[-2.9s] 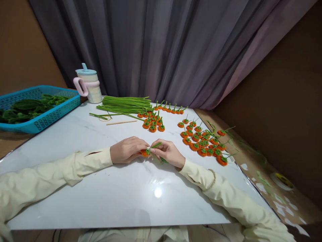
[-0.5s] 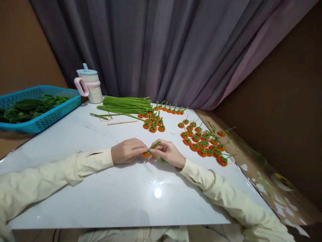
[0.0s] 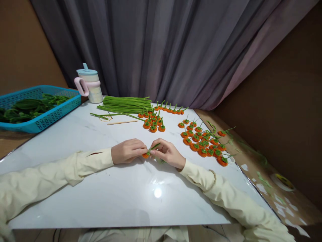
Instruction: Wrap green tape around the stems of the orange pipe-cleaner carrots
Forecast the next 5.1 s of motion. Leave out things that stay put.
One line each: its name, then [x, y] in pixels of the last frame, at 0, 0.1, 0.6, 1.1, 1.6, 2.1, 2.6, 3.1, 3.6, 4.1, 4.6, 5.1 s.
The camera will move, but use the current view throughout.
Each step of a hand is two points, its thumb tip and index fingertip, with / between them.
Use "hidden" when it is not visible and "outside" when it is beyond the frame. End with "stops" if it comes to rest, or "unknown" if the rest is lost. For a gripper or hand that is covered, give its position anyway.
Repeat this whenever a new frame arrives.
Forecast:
orange pipe-cleaner carrot with green stem: [146, 155] [146, 155] [146, 153] [146, 152] [146, 151] [146, 151] [146, 151] [146, 150] [146, 148] [146, 148] [147, 149] [146, 146]
left hand: [142, 153]/[149, 154] [142, 153]/[150, 154] [143, 153]/[150, 151] [144, 153]/[150, 151] [146, 155]/[148, 151] [146, 156]/[148, 150] [146, 157]/[147, 151] [146, 155]/[148, 147] [146, 154]/[148, 148] [145, 153]/[149, 148] [150, 146]/[149, 147] [148, 144]/[149, 144]

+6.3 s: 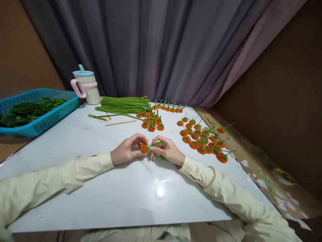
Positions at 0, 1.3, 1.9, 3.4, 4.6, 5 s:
left hand: [146, 152]/[147, 143] [144, 153]/[151, 149] [144, 152]/[149, 148] [143, 152]/[148, 146] unknown

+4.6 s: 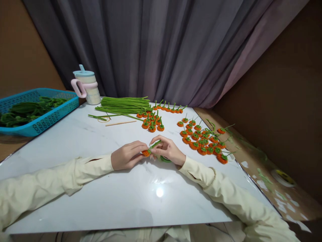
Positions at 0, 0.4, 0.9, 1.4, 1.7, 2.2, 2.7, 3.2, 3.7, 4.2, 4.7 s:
right hand: [152, 151]/[152, 144] [152, 151]/[153, 148] [152, 153]/[152, 152] [153, 152]/[151, 153] [153, 152]/[152, 153] [149, 158]/[151, 147] [150, 153]/[150, 149] [151, 152]/[150, 149] [150, 150]/[149, 151] stops

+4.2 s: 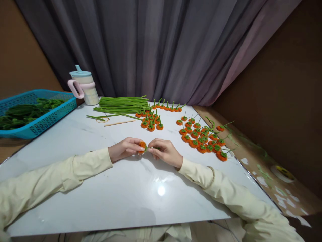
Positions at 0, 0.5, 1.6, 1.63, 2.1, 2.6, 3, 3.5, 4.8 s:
orange pipe-cleaner carrot with green stem: [143, 147] [143, 152] [145, 157] [145, 157] [144, 158] [144, 152] [143, 151] [143, 150] [143, 147]
roll of green floral tape: hidden [164, 158] [166, 157] [166, 157] [162, 152] [162, 155] [165, 152] [171, 153] hidden
left hand: [144, 149]/[146, 150] [144, 157]/[146, 152] [141, 160]/[150, 159] [141, 160]/[150, 159] [143, 160]/[148, 158] [144, 158]/[146, 154] [144, 156]/[145, 152] [145, 156]/[145, 151] [145, 147]/[146, 147]
right hand: [149, 149]/[148, 151] [148, 152]/[149, 152] [150, 153]/[150, 155] [150, 153]/[150, 155] [152, 154]/[147, 152] [154, 158]/[148, 151] [165, 159]/[159, 150] [176, 152]/[177, 147] [149, 152]/[150, 146]

